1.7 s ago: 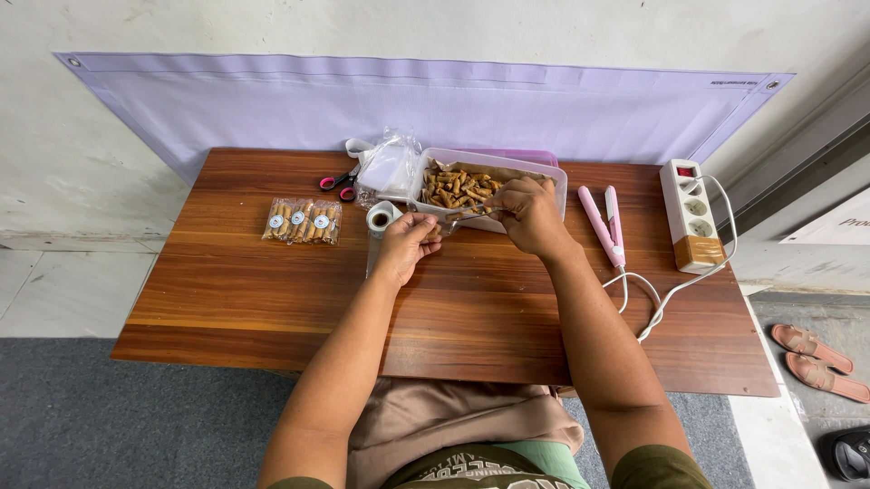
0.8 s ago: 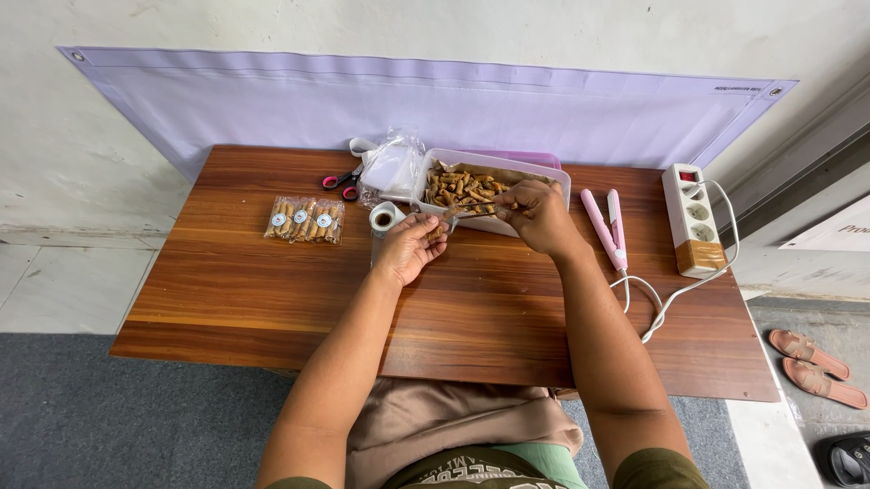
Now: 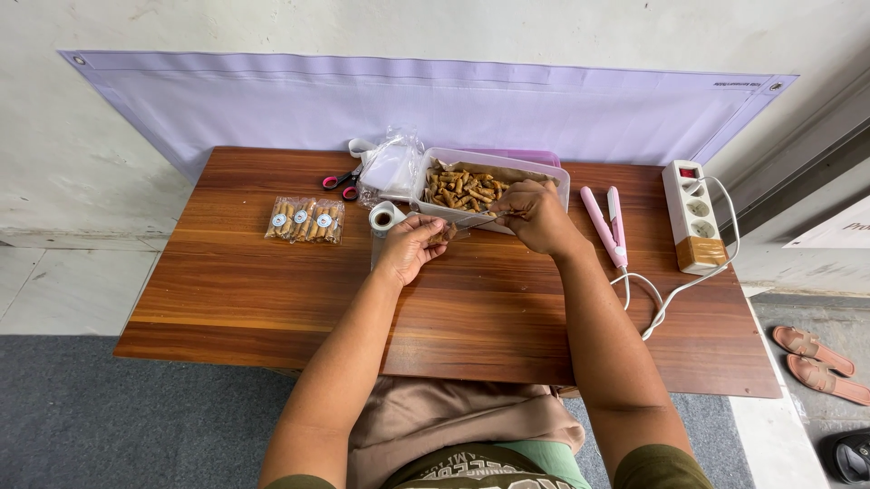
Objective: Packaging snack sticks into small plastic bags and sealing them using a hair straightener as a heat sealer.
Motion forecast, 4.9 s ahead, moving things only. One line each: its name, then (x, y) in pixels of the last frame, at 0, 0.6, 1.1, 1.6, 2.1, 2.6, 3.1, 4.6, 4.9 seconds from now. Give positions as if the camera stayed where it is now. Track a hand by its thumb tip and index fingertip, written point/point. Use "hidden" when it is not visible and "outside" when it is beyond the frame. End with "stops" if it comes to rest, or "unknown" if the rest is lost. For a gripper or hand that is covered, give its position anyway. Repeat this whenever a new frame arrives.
right hand: (494, 220)/(495, 213) (491, 227)/(492, 218) (492, 212)/(494, 205) (488, 214)/(487, 205) (490, 213)/(487, 202) (492, 213)/(489, 202) (492, 217)/(489, 207) (484, 219)/(480, 212) (482, 219)/(478, 212)

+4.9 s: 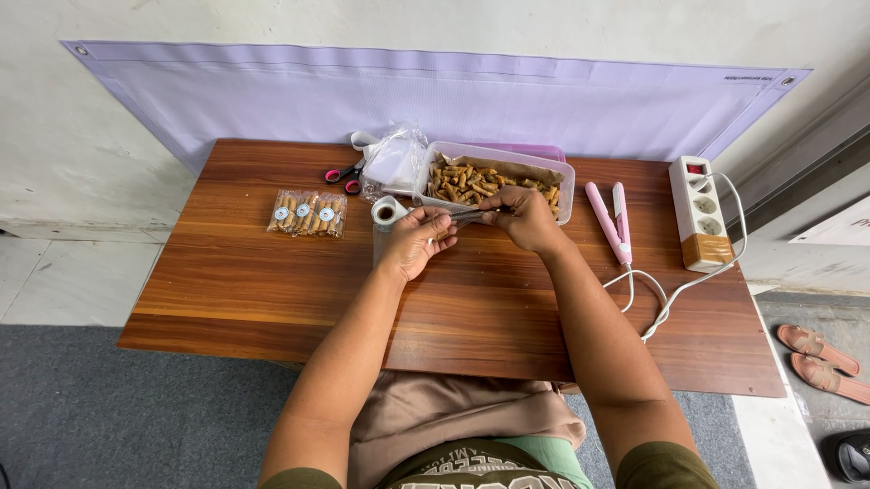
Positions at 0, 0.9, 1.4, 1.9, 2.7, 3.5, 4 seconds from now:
small clear plastic bag of snack sticks: (444, 224) (451, 225) (440, 224) (430, 209) (421, 213) (426, 218) (426, 222)
small metal tongs: (472, 213) (473, 216) (472, 218) (492, 199) (542, 173) (510, 193) (504, 189)
left hand: (448, 219)/(444, 214) (449, 222)/(449, 210) (438, 211)/(439, 204) (435, 218)/(430, 195) (425, 203)/(420, 200) (422, 205)/(423, 200) (424, 207)/(427, 203)
right hand: (485, 214)/(481, 206) (480, 222)/(479, 220) (485, 213)/(485, 210) (502, 201)/(500, 193) (553, 184)/(557, 174) (509, 203)/(509, 194) (499, 200)/(500, 195)

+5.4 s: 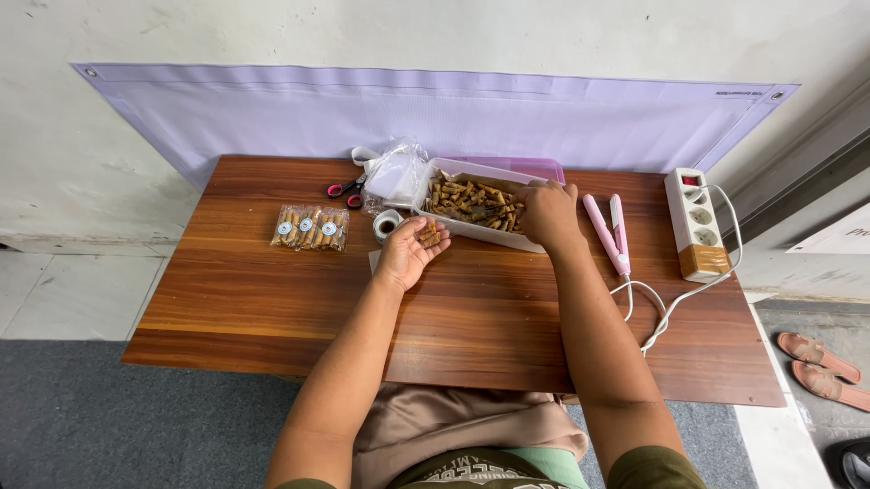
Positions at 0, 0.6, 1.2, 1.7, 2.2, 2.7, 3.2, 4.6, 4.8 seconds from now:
small metal tongs: (514, 202) (511, 201) (494, 209) (481, 219) (479, 226) (499, 200) (482, 213) (492, 200) (491, 202)
left hand: (425, 221)/(431, 219) (421, 219)/(428, 218) (420, 220)/(425, 218) (433, 227)/(433, 222) (440, 234)/(437, 224) (433, 227)/(430, 221) (426, 224)/(423, 219) (417, 217)/(415, 215) (414, 216)/(412, 214)
right hand: (520, 212)/(519, 208) (518, 212)/(516, 204) (508, 213)/(508, 205) (498, 221)/(500, 214) (493, 229)/(492, 222) (507, 208)/(505, 201) (493, 219)/(490, 210) (504, 207)/(501, 196) (501, 209)/(501, 200)

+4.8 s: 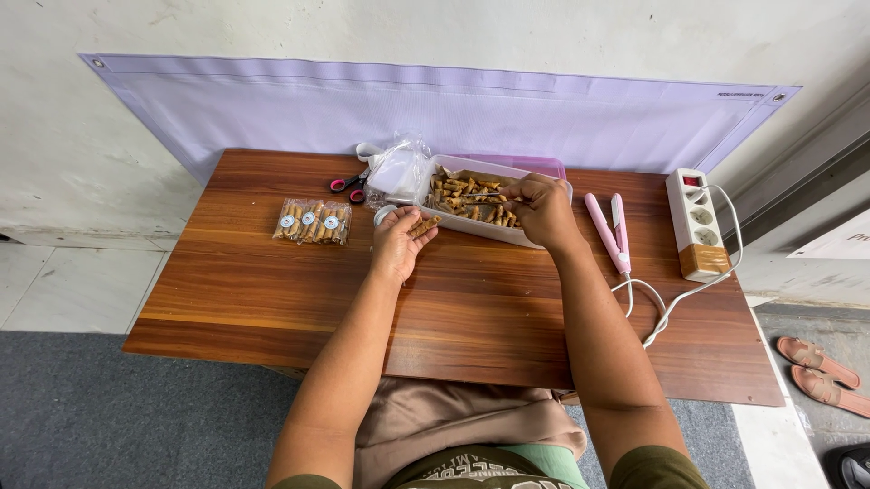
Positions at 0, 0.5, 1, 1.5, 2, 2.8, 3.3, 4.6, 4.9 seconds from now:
small metal tongs: (493, 198) (487, 202) (471, 211) (473, 212) (495, 195) (490, 191) (490, 196) (531, 190) (529, 188)
right hand: (503, 206)/(503, 197) (499, 208)/(502, 199) (486, 218)/(488, 210) (487, 214)/(488, 209) (506, 201)/(505, 193) (499, 199)/(497, 190) (493, 202)/(493, 193) (543, 201)/(542, 194) (540, 199)/(539, 192)

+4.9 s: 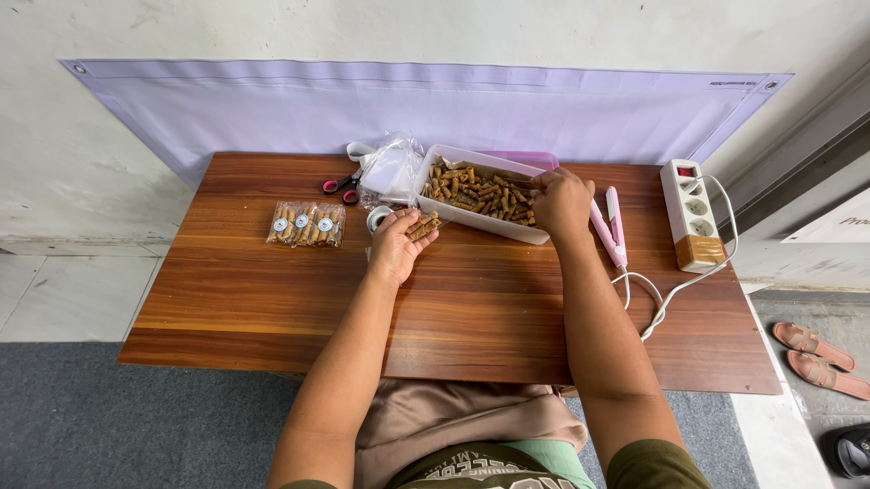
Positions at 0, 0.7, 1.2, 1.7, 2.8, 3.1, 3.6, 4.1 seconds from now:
small metal tongs: (523, 185) (500, 190) (511, 193) (516, 196) (526, 191) (520, 196) (512, 192) (494, 191)
right hand: (535, 196)/(534, 188) (512, 204)/(511, 190) (531, 198)/(526, 188) (523, 200)/(523, 194) (532, 198)/(532, 189) (529, 201)/(527, 193) (522, 199)/(521, 193) (507, 200)/(507, 190)

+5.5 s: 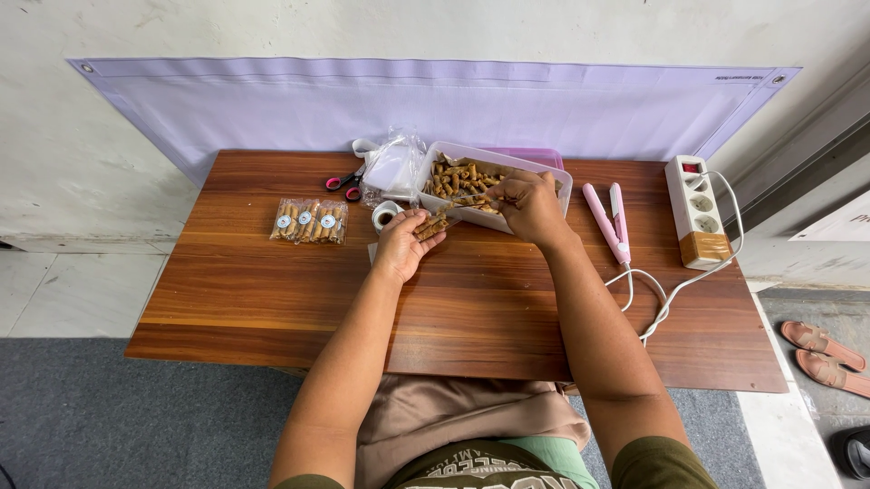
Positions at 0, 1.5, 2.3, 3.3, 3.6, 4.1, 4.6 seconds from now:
small clear plastic bag of snack sticks: (431, 225) (437, 224) (428, 222) (434, 227) (438, 228) (461, 240) (464, 248)
small metal tongs: (474, 201) (472, 205) (519, 179) (533, 200) (529, 205) (532, 212) (532, 212)
left hand: (422, 213)/(423, 212) (431, 216)/(429, 210) (427, 211)/(418, 207) (436, 219)/(428, 211) (441, 222)/(433, 212) (468, 240)/(461, 226) (464, 233)/(462, 227)
right hand: (489, 203)/(491, 197) (486, 206)/(484, 197) (530, 193)/(531, 180) (548, 210)/(548, 201) (543, 214)/(546, 205) (465, 244)/(475, 220) (471, 231)/(470, 231)

